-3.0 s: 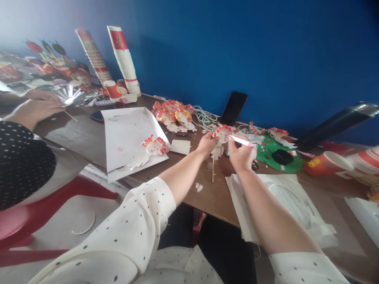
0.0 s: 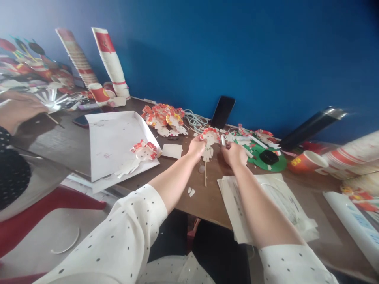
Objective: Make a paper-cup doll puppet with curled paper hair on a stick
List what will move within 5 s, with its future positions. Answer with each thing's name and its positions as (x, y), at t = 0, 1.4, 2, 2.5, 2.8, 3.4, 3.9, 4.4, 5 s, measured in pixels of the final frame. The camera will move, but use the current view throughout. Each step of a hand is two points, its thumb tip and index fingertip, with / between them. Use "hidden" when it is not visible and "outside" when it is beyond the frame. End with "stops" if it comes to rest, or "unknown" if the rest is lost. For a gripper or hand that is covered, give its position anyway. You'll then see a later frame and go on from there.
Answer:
white marker with green end: (223, 141) (239, 139) (233, 143) (232, 147) stops
right hand: (224, 147)/(224, 145) (234, 140)/(239, 131) (226, 141)/(225, 134) (223, 143)/(222, 138) stops

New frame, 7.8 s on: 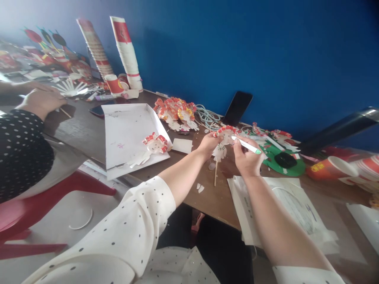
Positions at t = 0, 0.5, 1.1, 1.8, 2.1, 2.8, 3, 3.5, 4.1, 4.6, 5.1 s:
white marker with green end: (247, 145) (246, 145) (247, 146) (246, 145) (247, 146) (246, 145) (244, 146) stops

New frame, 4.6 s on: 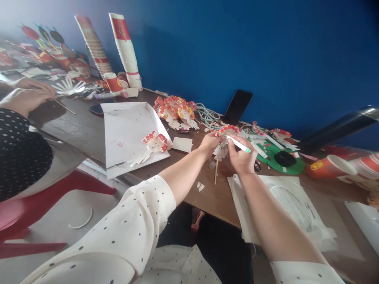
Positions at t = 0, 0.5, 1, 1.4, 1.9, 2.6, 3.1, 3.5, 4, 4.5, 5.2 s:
white marker with green end: (239, 144) (242, 145) (241, 145) (240, 144) (242, 144) (240, 144) (244, 145) (241, 144) (241, 145) (245, 146) (250, 148)
left hand: (225, 137)/(225, 135) (224, 138)/(225, 136) (225, 138)/(226, 136) (225, 138)/(226, 136) (224, 138)/(225, 136) (225, 138)/(225, 136) (224, 138)/(225, 136) (224, 138)/(225, 136) (227, 138)/(225, 136) (220, 135)/(219, 133) (218, 133)/(217, 130)

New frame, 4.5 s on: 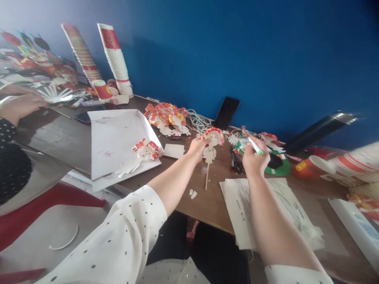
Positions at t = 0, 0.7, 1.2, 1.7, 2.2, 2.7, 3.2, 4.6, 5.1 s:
paper doll puppet on a stick: (212, 144) (210, 143) (212, 144) (218, 146) (219, 147) (219, 147) (212, 141) stops
left hand: (211, 140)/(210, 138) (209, 138)/(208, 135) (212, 140)/(210, 137) (217, 144)/(217, 140) (218, 147)/(218, 142) (217, 148)/(216, 143) (209, 142)/(210, 140) stops

